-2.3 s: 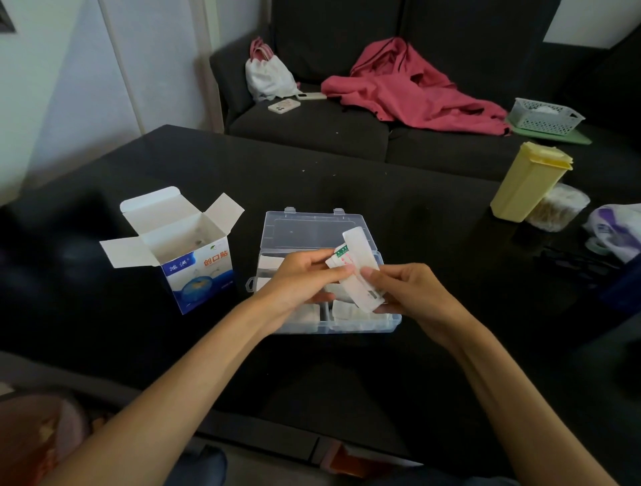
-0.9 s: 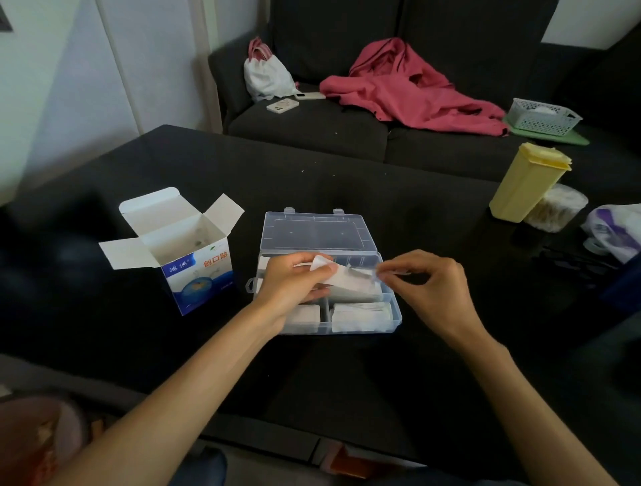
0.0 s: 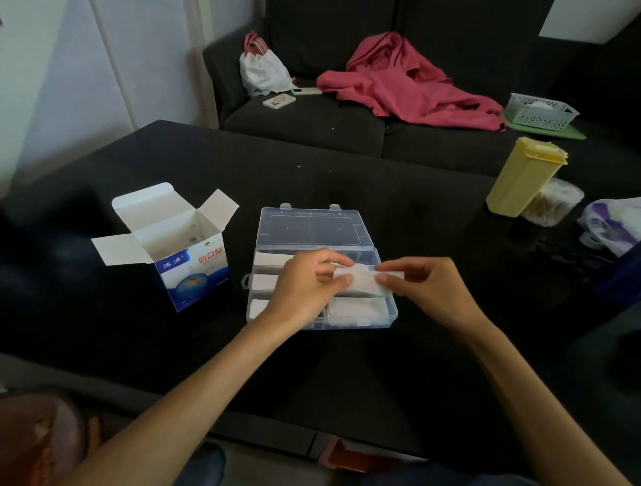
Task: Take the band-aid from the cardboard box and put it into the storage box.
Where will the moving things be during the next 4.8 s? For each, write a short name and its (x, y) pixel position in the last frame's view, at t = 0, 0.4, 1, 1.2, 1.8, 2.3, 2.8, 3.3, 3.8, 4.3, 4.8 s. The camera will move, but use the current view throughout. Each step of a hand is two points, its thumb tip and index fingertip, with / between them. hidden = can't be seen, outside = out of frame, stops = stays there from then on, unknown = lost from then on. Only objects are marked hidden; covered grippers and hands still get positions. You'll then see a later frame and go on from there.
blue and white cardboard band-aid box: (182, 255) (182, 255) (182, 255) (182, 255) (182, 255) (182, 255) (182, 255) (186, 267) (212, 246) (212, 253) (208, 247)
small bunch of white wrapped band-aids: (364, 281) (354, 304) (355, 307) (355, 307) (354, 310) (356, 311) (351, 309) stops
left hand: (354, 275)/(355, 261) (347, 299)/(344, 283) (346, 285)/(341, 279) (339, 295)/(337, 286) (346, 292)/(337, 289) (348, 294)/(331, 285) (228, 206)/(221, 203) (164, 249)/(108, 211) (172, 216)/(180, 209) (174, 229)/(180, 232) (171, 224)/(182, 225)
right hand: (378, 276)/(373, 265) (369, 297)/(360, 280) (388, 272)/(385, 271) (368, 285)/(382, 285) (363, 295)/(382, 286) (367, 297)/(384, 291) (339, 240)/(338, 236) (206, 249)/(195, 232) (214, 252)/(214, 241) (223, 255)/(216, 242) (207, 251)/(205, 243)

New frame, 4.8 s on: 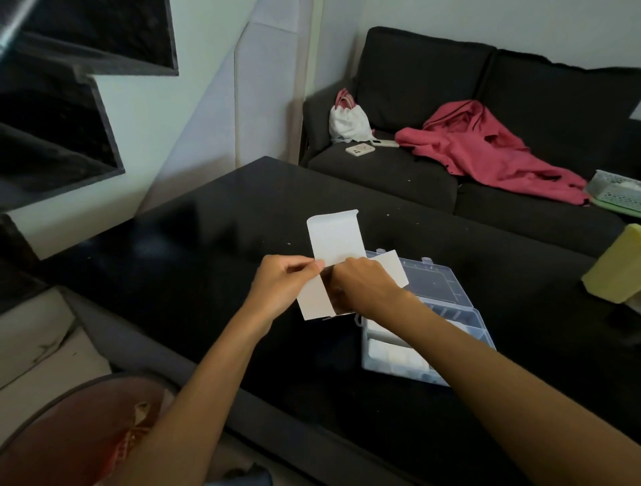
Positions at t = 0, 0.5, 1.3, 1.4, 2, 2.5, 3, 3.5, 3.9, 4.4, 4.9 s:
blue and white cardboard band-aid box: (338, 284) (341, 282) (325, 287) (324, 287) (320, 283) stops
thick bunch of white wrapped band-aids: hidden hidden (338, 264) (345, 255) (402, 272) (436, 306) (440, 311) (445, 318) (448, 319) (447, 321) (450, 310)
left hand: (321, 260)/(323, 261) (326, 258)/(326, 260) (301, 253)/(305, 261) (296, 251)/(299, 258) (399, 255)/(383, 270) (441, 291)/(450, 295) (449, 308)/(452, 310) (446, 318)/(446, 306) (444, 317)/(450, 312) (443, 321)/(450, 313) (446, 305)/(446, 301)
right hand: (332, 286)/(328, 277) (327, 284)/(322, 271) (346, 267)/(342, 271) (349, 258)/(341, 264) (402, 275)/(383, 288) (441, 304)/(424, 318) (442, 311)/(439, 297) (455, 314)/(450, 312) (453, 318)/(449, 315) (456, 320)/(454, 311) (466, 309)/(461, 300)

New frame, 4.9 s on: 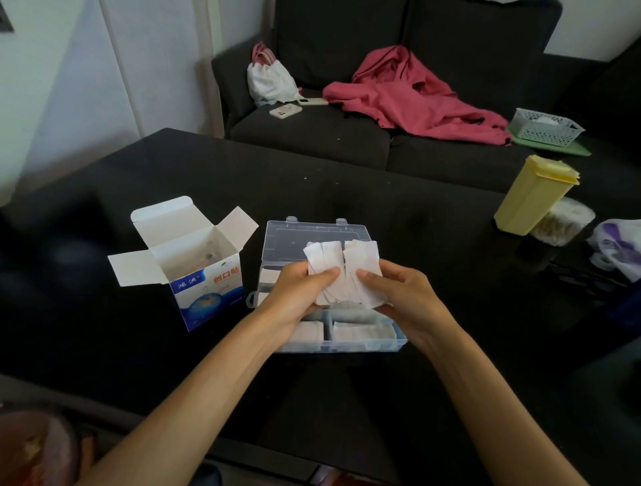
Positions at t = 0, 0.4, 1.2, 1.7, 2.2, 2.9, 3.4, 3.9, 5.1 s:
thick bunch of white wrapped band-aids: (344, 273) (296, 253) (289, 251) (289, 254) (316, 254) (329, 249) (351, 240) (362, 263) (356, 278)
left hand: (337, 268)/(340, 263) (305, 248)/(305, 237) (301, 245)/(304, 238) (301, 246)/(306, 239) (323, 249)/(331, 246) (322, 255)/(317, 247) (345, 240)/(342, 242) (326, 242)/(333, 225) (340, 266)/(331, 268)
right hand: (359, 269)/(354, 260) (374, 263)/(358, 259) (354, 269)/(345, 266) (351, 280)/(354, 269) (330, 260)/(332, 266) (350, 253)/(349, 255) (357, 255)/(361, 245) (376, 263)/(364, 250) (366, 271)/(374, 271)

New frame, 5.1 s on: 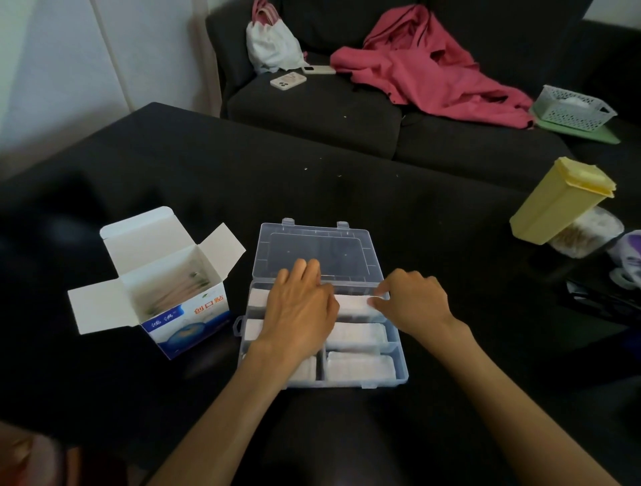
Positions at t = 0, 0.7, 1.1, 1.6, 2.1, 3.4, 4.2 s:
left hand: (338, 289)/(329, 286) (333, 283)/(328, 276) (333, 284)/(331, 276) (335, 286)/(330, 281) (349, 306)/(350, 303) (339, 346)/(341, 348) (338, 288)/(336, 290)
right hand: (367, 291)/(375, 289) (380, 282)/(390, 279) (376, 300)/(385, 295) (365, 292)/(370, 288) (379, 320)/(381, 319) (373, 362)/(391, 349) (371, 321)/(373, 319)

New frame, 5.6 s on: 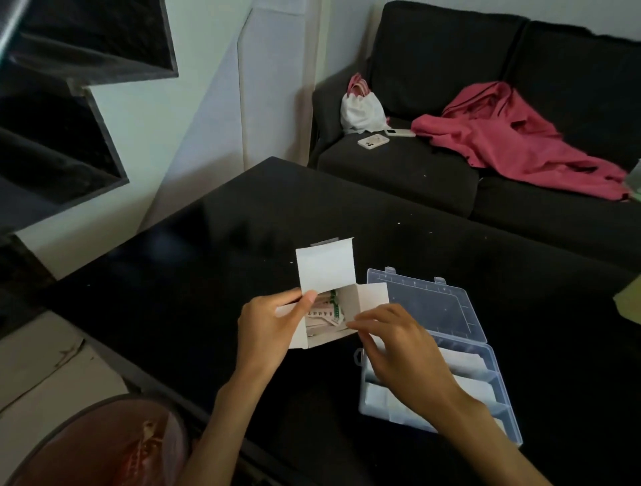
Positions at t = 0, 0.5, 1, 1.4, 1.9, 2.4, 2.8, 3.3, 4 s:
blue and white cardboard band-aid box: (330, 312) (325, 312) (330, 311) (336, 311) (327, 298) (313, 299) (304, 307) (300, 313) (300, 313)
flat stack of white wrapped band-aids: hidden hidden hidden hidden hidden (320, 303) (356, 297) (413, 317) (441, 359)
left hand: (315, 294)/(313, 287) (309, 288)/(314, 289) (315, 292)/(313, 287) (319, 289)/(318, 284) (307, 275)/(307, 269) (292, 273)/(293, 274) (275, 266)/(262, 265) (416, 312)/(388, 291) (434, 329)/(429, 330)
right hand: (354, 337)/(342, 320) (327, 313)/(321, 292) (317, 305)/(313, 296) (329, 317)/(328, 296) (339, 338)/(337, 316) (311, 304)/(304, 288) (356, 298)/(347, 299) (410, 327)/(404, 318) (439, 362)/(434, 350)

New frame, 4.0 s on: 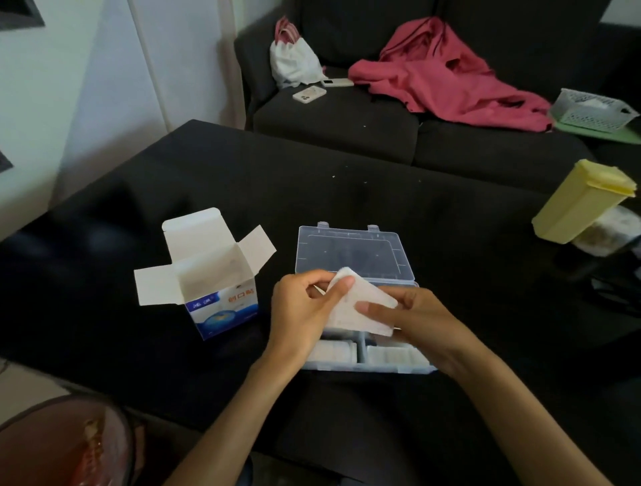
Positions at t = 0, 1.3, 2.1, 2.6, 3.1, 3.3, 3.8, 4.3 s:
flat stack of white wrapped band-aids: (359, 303) (390, 271) (369, 253) (392, 286) (390, 281) (388, 295) stops
left hand: (350, 274)/(346, 277) (383, 277)/(378, 261) (360, 252)/(361, 236) (390, 281)/(390, 269) (384, 269)/(383, 262) (383, 283)/(380, 276) (375, 284)/(380, 278) (376, 286)/(379, 275)
right hand: (355, 305)/(353, 295) (394, 282)/(392, 269) (384, 293)/(385, 256) (400, 280)/(391, 269) (398, 273)/(392, 265) (394, 287)/(389, 283) (411, 282)/(412, 281) (404, 290)/(409, 286)

